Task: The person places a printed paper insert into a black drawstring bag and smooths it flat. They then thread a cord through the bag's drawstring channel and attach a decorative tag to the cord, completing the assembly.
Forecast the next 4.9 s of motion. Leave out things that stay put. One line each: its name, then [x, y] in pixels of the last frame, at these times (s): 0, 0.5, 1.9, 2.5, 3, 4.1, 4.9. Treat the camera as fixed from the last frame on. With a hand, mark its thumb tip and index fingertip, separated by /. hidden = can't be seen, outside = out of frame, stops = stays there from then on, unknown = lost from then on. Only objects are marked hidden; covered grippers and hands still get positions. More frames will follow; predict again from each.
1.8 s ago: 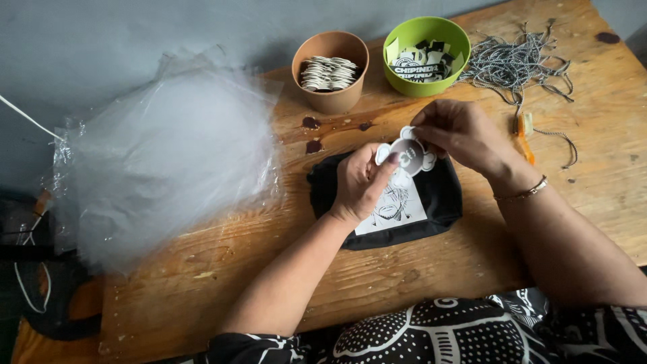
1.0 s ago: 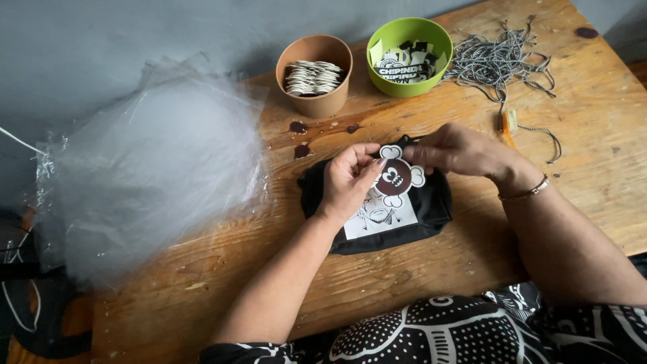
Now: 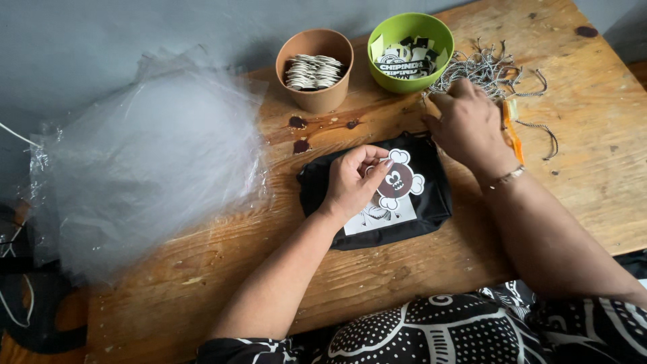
skull-and-crossbones tag: [395, 180] [395, 180] [393, 171] [394, 172] [393, 171] [393, 151] [389, 158]
short black-and-white cord: hidden hidden [497, 107] [545, 128] hidden [393, 156] [390, 155]
pile of black-and-white cords: [479, 73] [476, 76] [466, 89] stops
left hand: [390, 163]/[388, 157] [390, 163]/[388, 156] [385, 160]/[382, 153] [384, 160]/[380, 154] [384, 161]/[380, 153] [387, 161]/[390, 143] [383, 157]/[387, 150]
right hand: [429, 120]/[431, 101] [438, 123]/[448, 119] [503, 121]/[493, 130] [550, 140]/[535, 144] [573, 104]/[573, 85] [396, 159]/[402, 159] [397, 159]/[403, 155]

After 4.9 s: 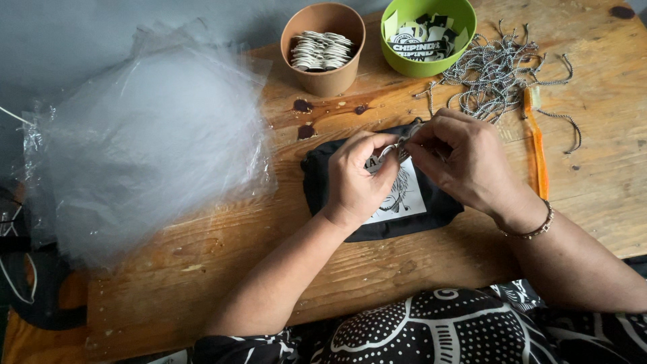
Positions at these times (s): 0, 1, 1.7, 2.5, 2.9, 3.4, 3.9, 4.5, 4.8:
short black-and-white cord: [402, 145] [401, 148] [403, 144] [404, 143] [404, 144] [412, 133] [405, 144] stops
left hand: [394, 146]/[400, 138] [402, 153]/[405, 140] [398, 151]/[406, 138] [399, 151]/[401, 140] [397, 151]/[400, 142] [395, 148]/[396, 139] [401, 151]/[401, 144] [391, 140]/[391, 134] [386, 141]/[385, 130]
right hand: [410, 149]/[416, 145] [412, 145]/[416, 141] [409, 143]/[411, 137] [411, 144]/[408, 135] [410, 143]/[413, 135] [412, 136]/[415, 138] [411, 139]/[416, 141] [414, 140]/[415, 136] [407, 144]/[406, 145]

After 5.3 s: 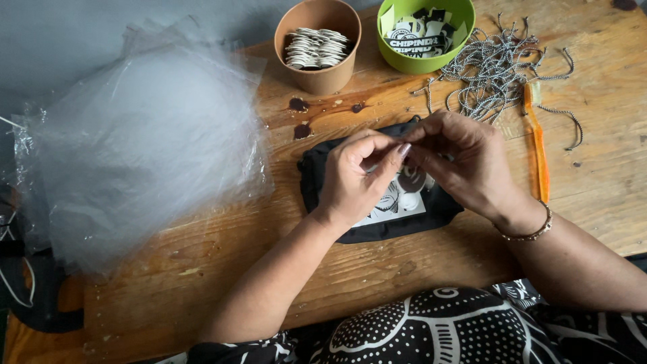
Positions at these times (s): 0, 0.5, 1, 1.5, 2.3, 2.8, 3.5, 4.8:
skull-and-crossbones tag: [409, 177] [400, 163] [395, 161] [394, 161] [393, 160] [394, 160] [396, 149] [395, 150]
short black-and-white cord: [403, 142] [392, 140] [387, 141] [388, 144] [398, 139] [394, 140] [389, 144] [394, 135]
left hand: [401, 147]/[405, 147] [384, 143]/[389, 142] [374, 131]/[375, 141] [383, 151]/[381, 151] [391, 162]/[358, 153] [383, 161]/[376, 151] [381, 149]/[385, 132] [384, 146]/[386, 135]
right hand: [407, 153]/[407, 142] [402, 144]/[399, 137] [397, 149]/[396, 141] [396, 153]/[392, 145] [399, 143]/[400, 133] [399, 145]/[401, 139] [394, 146]/[397, 143] [405, 139]/[402, 136]

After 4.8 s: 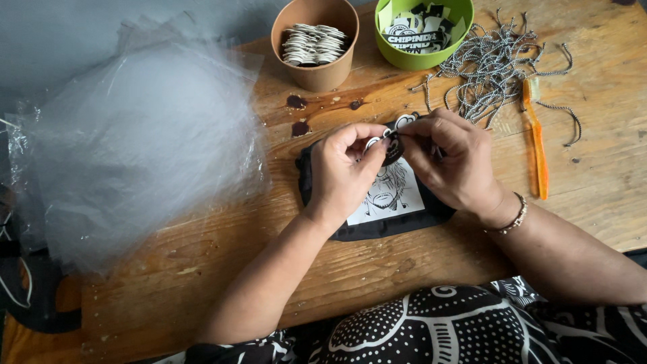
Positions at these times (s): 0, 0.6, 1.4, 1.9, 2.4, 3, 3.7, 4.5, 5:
skull-and-crossbones tag: [393, 148] [396, 144] [402, 150] [404, 143] [404, 146] [401, 169] [389, 170] [387, 175] [390, 183]
short black-and-white cord: [392, 132] [395, 137] [399, 139] [401, 131] [406, 133] [402, 144] [379, 138] [390, 146] [399, 150]
left hand: [382, 143]/[384, 132] [387, 144]/[390, 134] [392, 148]/[396, 135] [397, 148]/[398, 125] [398, 151]/[401, 134] [399, 143]/[397, 121] [363, 135]/[355, 111] [367, 145]/[372, 115] [374, 148]/[380, 123]
right hand: [403, 137]/[400, 133] [401, 139]/[400, 136] [406, 142]/[408, 138] [408, 134]/[405, 124] [409, 136]/[408, 126] [403, 149]/[405, 145] [395, 155]/[394, 145] [411, 139]/[399, 138] [422, 159]/[396, 142]

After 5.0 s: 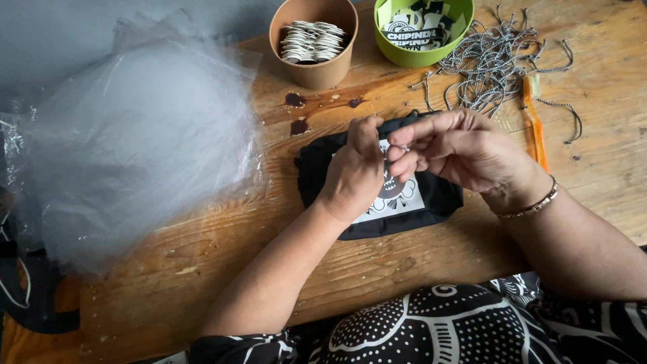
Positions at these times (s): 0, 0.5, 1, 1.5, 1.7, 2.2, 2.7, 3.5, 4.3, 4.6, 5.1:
skull-and-crossbones tag: [389, 181] [395, 182] [407, 187] [410, 182] [408, 182] [405, 182] [401, 182] [397, 192] stops
black pouch with white printed panel: [379, 181] [379, 181] [379, 181] [378, 180] [378, 182] [377, 197] stops
left hand: [373, 146]/[379, 121] [378, 144]/[382, 121] [380, 142]/[384, 122] [379, 147]/[385, 131] [386, 154]/[372, 124] [366, 139]/[359, 128] [373, 122]/[374, 124] [371, 124]/[375, 126] [377, 124]/[379, 122] [374, 126]/[377, 126] [370, 125]/[375, 122]
right hand: [421, 157]/[395, 141] [398, 162]/[400, 153] [394, 146]/[391, 141] [402, 153]/[400, 148] [401, 153]/[400, 148] [397, 158]/[395, 153] [391, 161]/[392, 154] stops

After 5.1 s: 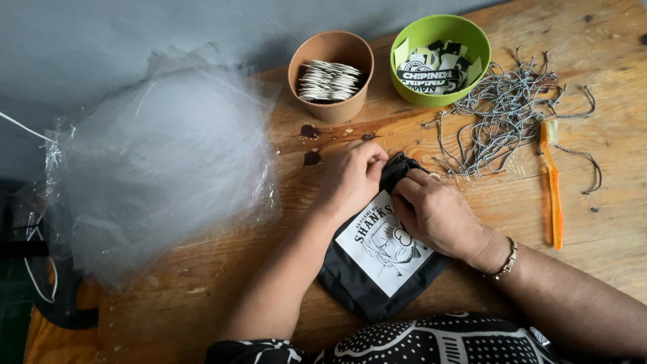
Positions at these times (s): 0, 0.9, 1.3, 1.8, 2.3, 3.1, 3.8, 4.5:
left hand: [380, 164]/[386, 161] [387, 176]/[389, 164] [385, 163]/[388, 161] [380, 166]/[385, 159] [388, 170]/[387, 152] [386, 172]/[376, 182] [403, 168]/[397, 166] [394, 163]/[395, 163]

